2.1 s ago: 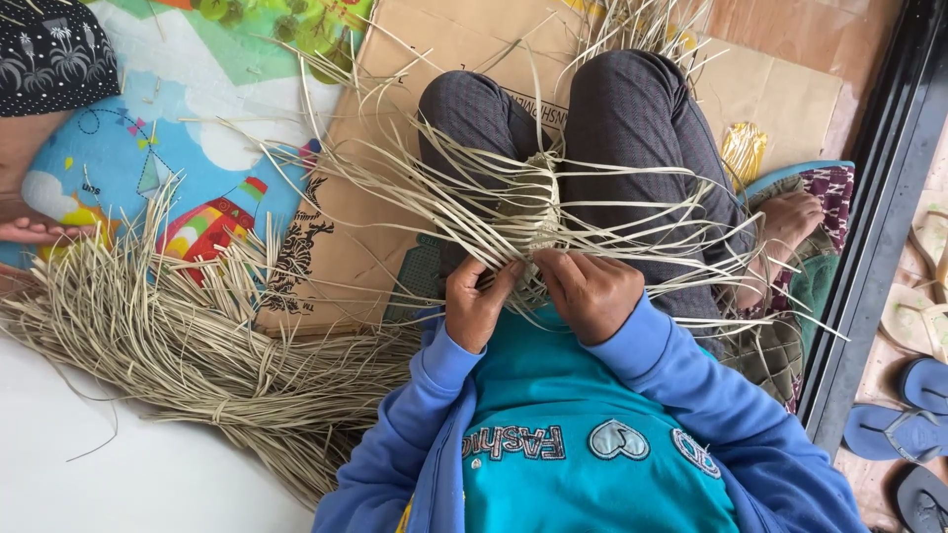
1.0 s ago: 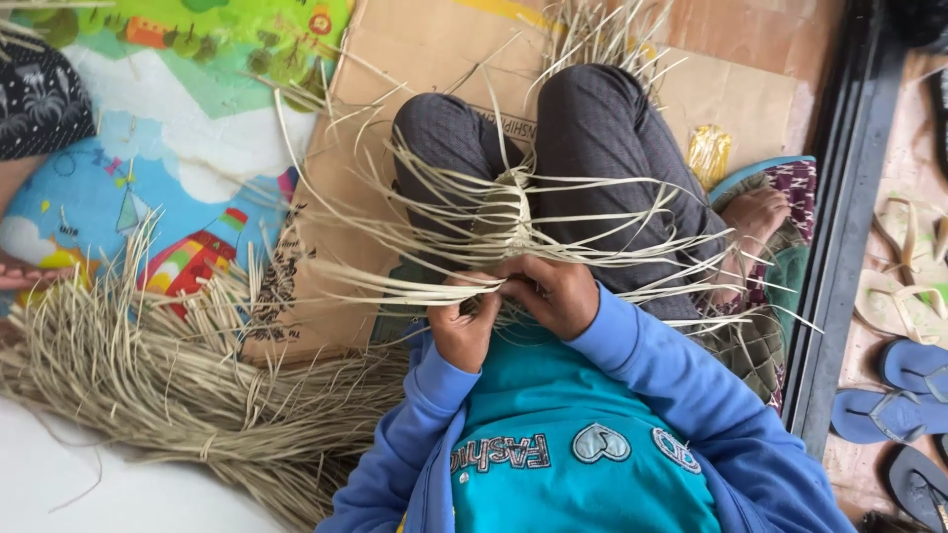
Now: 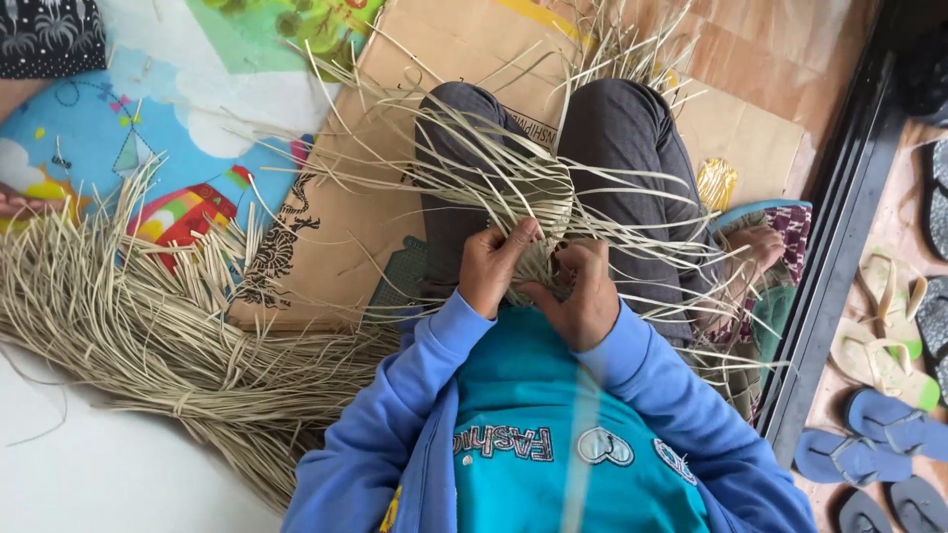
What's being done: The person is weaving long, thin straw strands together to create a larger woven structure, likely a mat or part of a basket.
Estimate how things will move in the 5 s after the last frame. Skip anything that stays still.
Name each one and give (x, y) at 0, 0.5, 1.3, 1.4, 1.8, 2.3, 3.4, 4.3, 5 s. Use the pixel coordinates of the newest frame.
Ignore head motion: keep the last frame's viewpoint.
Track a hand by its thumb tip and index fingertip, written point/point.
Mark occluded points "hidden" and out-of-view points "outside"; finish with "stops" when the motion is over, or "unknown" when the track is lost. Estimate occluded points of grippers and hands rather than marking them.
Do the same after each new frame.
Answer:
left hand: (536, 211)/(519, 260) (524, 353)/(529, 342) (505, 255)/(499, 264) (509, 258)/(502, 263) (513, 265)/(509, 274) (521, 277)/(522, 284) (513, 272)/(515, 278) (519, 269)/(522, 273) (526, 276)/(525, 280)
right hand: (517, 285)/(559, 249) (521, 280)/(533, 231) (522, 286)/(551, 248) (543, 271)/(565, 242) (563, 255)/(558, 244) (556, 263)/(526, 271) (895, 312)/(898, 272) (538, 278)/(526, 270) (532, 263)/(524, 263)

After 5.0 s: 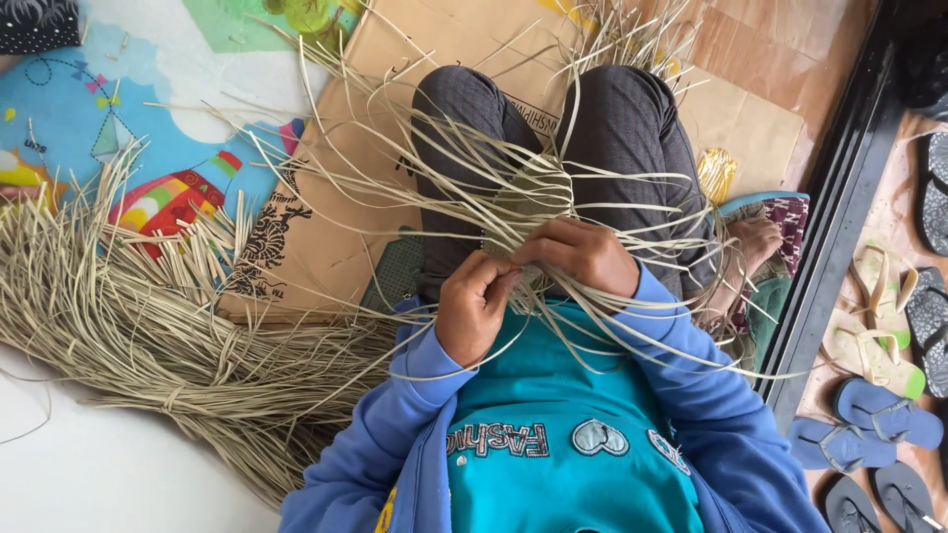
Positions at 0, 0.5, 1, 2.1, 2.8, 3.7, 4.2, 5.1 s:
partly woven straw basket: (530, 212) (532, 214) (528, 213) (529, 218) (528, 221) (528, 221) (527, 219) (518, 228)
left hand: (519, 270)/(518, 274) (506, 263)/(514, 266) (510, 264)/(514, 267) (522, 265)/(521, 260) (516, 260)/(512, 257) (523, 268)/(518, 271) (524, 261)/(511, 267) (506, 240)/(491, 248)
right hand: (527, 259)/(518, 258) (526, 282)/(520, 276) (525, 260)/(525, 258) (543, 282)/(527, 278) (536, 282)/(534, 282) (531, 256)/(544, 257) (526, 281)/(539, 290) (749, 283)/(717, 243)

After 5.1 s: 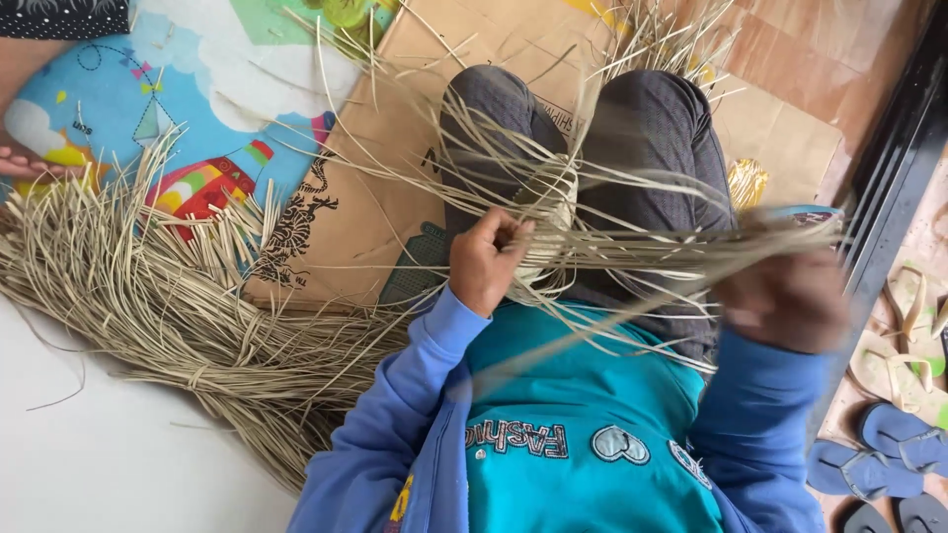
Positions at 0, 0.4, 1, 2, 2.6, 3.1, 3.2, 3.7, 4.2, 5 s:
partly woven straw basket: (545, 219) (550, 226) (552, 211) (548, 211) (524, 207) (542, 208) (545, 210) (549, 203) (586, 204) (559, 214)
left hand: (532, 232)/(517, 239) (542, 234)/(528, 243) (541, 242)/(538, 231) (531, 244)/(527, 262) (501, 230)/(501, 232) (537, 241)/(528, 250) (537, 242)/(526, 260) (540, 243)/(532, 244) (541, 260)/(541, 245) (525, 253)/(522, 254)
right hand: (779, 283)/(748, 241) (630, 272)/(596, 254) (520, 320)/(522, 275) (528, 301)/(523, 291) (773, 282)/(762, 268) unknown

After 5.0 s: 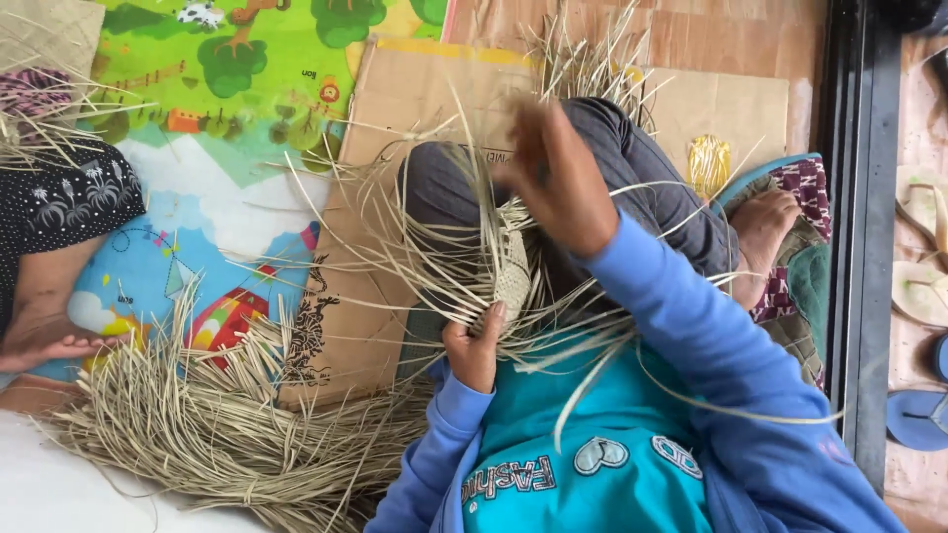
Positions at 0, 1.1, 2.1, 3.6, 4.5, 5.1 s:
partly woven straw basket: (507, 266) (475, 261) (482, 264) (474, 263) (471, 264) (480, 263)
left hand: (498, 306)/(498, 307) (463, 280)/(455, 270) (467, 271)/(463, 264) (455, 284)/(454, 276) (437, 284)/(459, 294) (469, 287)/(463, 283)
right hand: (492, 175)/(507, 99) (884, 197)/(887, 160) (488, 265)/(489, 254) (470, 269)/(464, 270) (468, 281)/(461, 277) (463, 291)/(471, 281)

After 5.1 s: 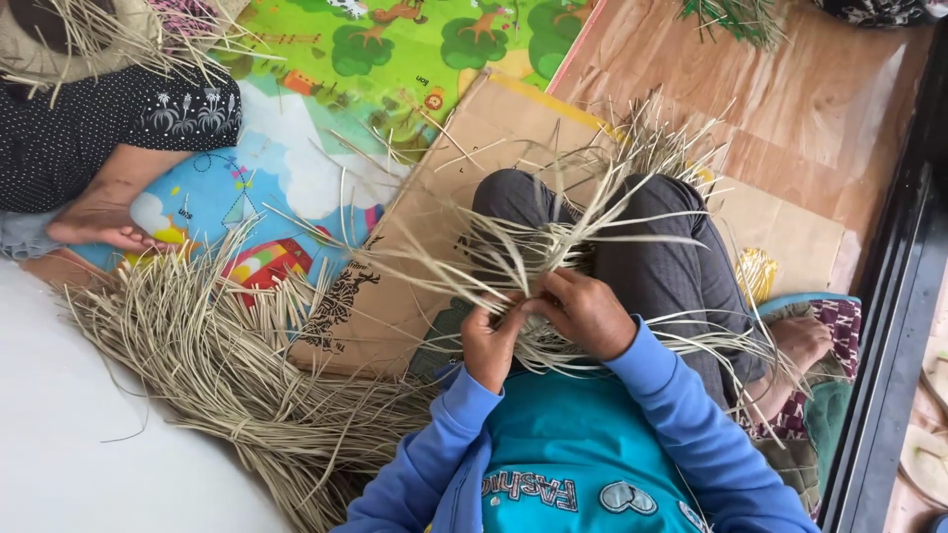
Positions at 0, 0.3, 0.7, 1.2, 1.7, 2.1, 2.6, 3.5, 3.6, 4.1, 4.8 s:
partly woven straw basket: (545, 284) (554, 284) (553, 285) (550, 276) (551, 284) (551, 283) (547, 284) (564, 292) (561, 293) (554, 290) (563, 294)
left hand: (525, 305)/(519, 300) (542, 309)/(538, 304) (537, 287)/(537, 315) (540, 262)/(541, 278) (459, 320)/(462, 293) (501, 306)/(498, 276) (523, 295)/(516, 300) (549, 322)/(549, 328) (547, 321)/(547, 326) (534, 317)/(532, 317) (544, 320)/(547, 323)
right hand: (527, 303)/(536, 296) (498, 435)/(493, 437) (523, 352)/(544, 293) (524, 332)/(552, 267) (535, 327)/(549, 274) (529, 325)/(541, 275) (544, 322)/(558, 292) (571, 318)/(562, 320) (577, 316)/(573, 312) (693, 331)/(693, 324) (579, 322)/(596, 298)

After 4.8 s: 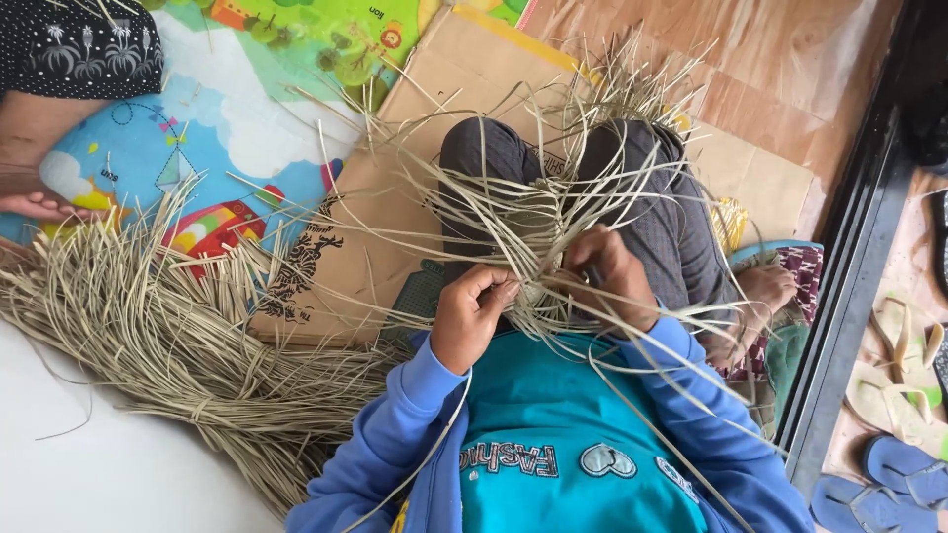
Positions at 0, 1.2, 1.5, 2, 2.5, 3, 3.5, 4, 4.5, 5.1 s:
left hand: (515, 280)/(518, 284) (505, 280)/(513, 278) (508, 287)/(508, 281) (496, 285)/(496, 273) (507, 289)/(506, 269) (489, 275)/(499, 280) (491, 282)/(495, 286) (509, 278)/(507, 284) (498, 275)/(505, 275) (502, 281)/(507, 290)
right hand: (551, 281)/(569, 255) (529, 297)/(521, 290) (534, 298)/(516, 280) (522, 296)/(509, 280) (517, 273)/(513, 258) (525, 284)/(516, 274) (521, 296)/(520, 293) (515, 261)/(516, 259) (524, 298)/(526, 289) (526, 277)/(519, 275)

